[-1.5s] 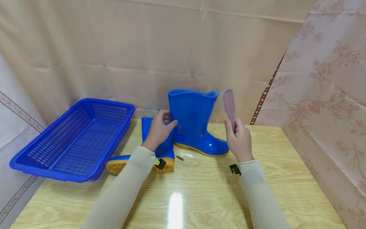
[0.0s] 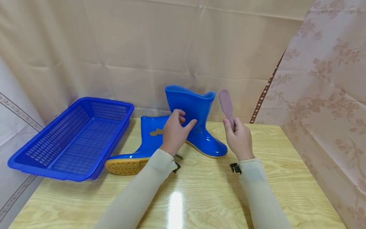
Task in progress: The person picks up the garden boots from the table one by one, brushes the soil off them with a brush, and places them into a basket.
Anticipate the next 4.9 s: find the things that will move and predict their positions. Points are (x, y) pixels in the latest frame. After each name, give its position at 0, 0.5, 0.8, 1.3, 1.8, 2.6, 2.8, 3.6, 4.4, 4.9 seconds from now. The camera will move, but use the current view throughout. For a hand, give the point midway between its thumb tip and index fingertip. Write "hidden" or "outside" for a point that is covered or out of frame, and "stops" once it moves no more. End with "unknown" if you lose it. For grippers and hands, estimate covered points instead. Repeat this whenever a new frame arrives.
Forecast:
blue rubber boot with yellow sole: (194, 122) (194, 121) (195, 121) (196, 120) (197, 119) (204, 111) (200, 112) (196, 119) (196, 116) (190, 121)
pink cleaning brush: (228, 110) (222, 116) (218, 121) (216, 120) (218, 119) (232, 110) (230, 110) (224, 112) (219, 112) (216, 114)
left hand: (191, 118) (193, 120) (198, 123) (199, 120) (199, 118) (197, 104) (192, 103) (190, 118) (185, 112) (180, 117)
right hand: (227, 125) (223, 127) (219, 131) (218, 130) (223, 130) (234, 124) (232, 124) (227, 125) (223, 118) (221, 120)

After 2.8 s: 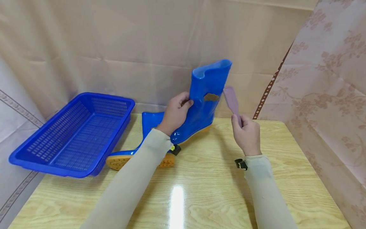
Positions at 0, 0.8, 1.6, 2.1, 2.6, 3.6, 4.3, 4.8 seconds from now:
blue rubber boot with yellow sole: (202, 108) (198, 116) (198, 113) (192, 118) (190, 119) (192, 120) (190, 119) (190, 119)
pink cleaning brush: (233, 106) (227, 108) (222, 109) (219, 110) (216, 113) (210, 112) (209, 112) (205, 116)
left hand: (194, 99) (192, 115) (187, 109) (181, 114) stops
right hand: (235, 121) (230, 122) (226, 115) (223, 117) (222, 118) (216, 117) (214, 121) (211, 122)

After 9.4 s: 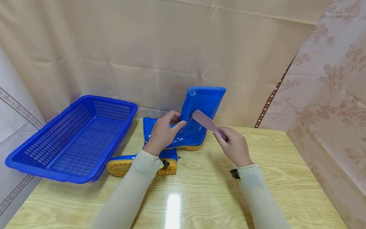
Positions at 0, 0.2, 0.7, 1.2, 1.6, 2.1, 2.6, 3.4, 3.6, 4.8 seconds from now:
right hand: (215, 132) (215, 132) (214, 133) (215, 134) (215, 134) (218, 137) (218, 137) (220, 138) (219, 137) (217, 136)

